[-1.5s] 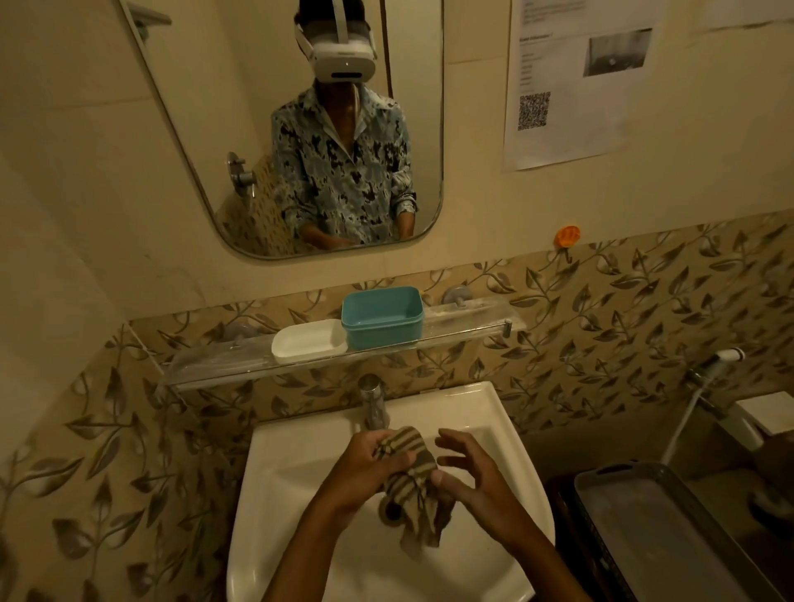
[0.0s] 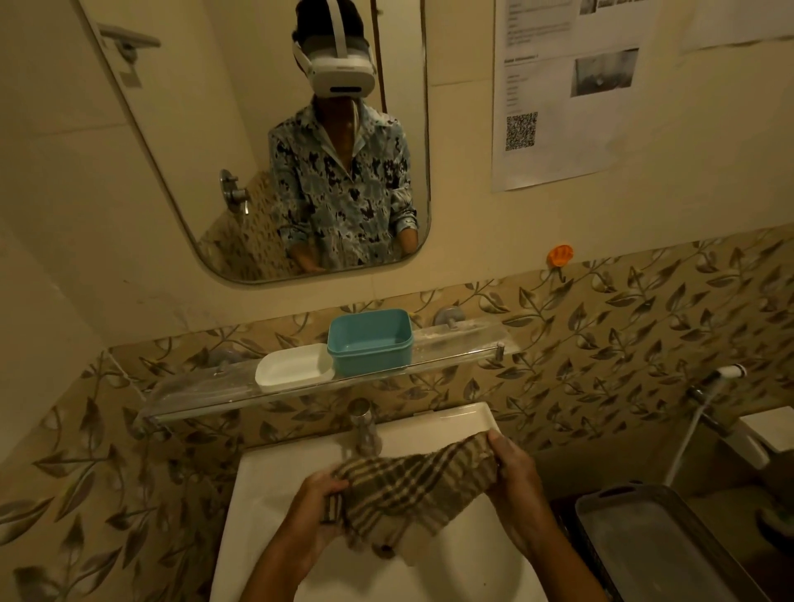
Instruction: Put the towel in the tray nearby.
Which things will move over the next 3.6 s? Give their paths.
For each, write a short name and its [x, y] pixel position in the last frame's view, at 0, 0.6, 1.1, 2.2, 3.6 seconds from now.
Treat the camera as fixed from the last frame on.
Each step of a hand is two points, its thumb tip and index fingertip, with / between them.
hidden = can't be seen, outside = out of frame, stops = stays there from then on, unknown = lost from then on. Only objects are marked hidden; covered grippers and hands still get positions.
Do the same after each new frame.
striped checked towel: [409, 496] [451, 531] [442, 515] [450, 515] [728, 502]
left hand: [352, 484]/[368, 472] [434, 481]/[438, 468] [401, 449]/[420, 440] [393, 484]/[398, 487] [684, 497]/[688, 487]
right hand: [486, 430]/[468, 450] [410, 459]/[430, 476] [425, 483]/[427, 481] [505, 434]/[499, 459] [759, 483]/[770, 489]

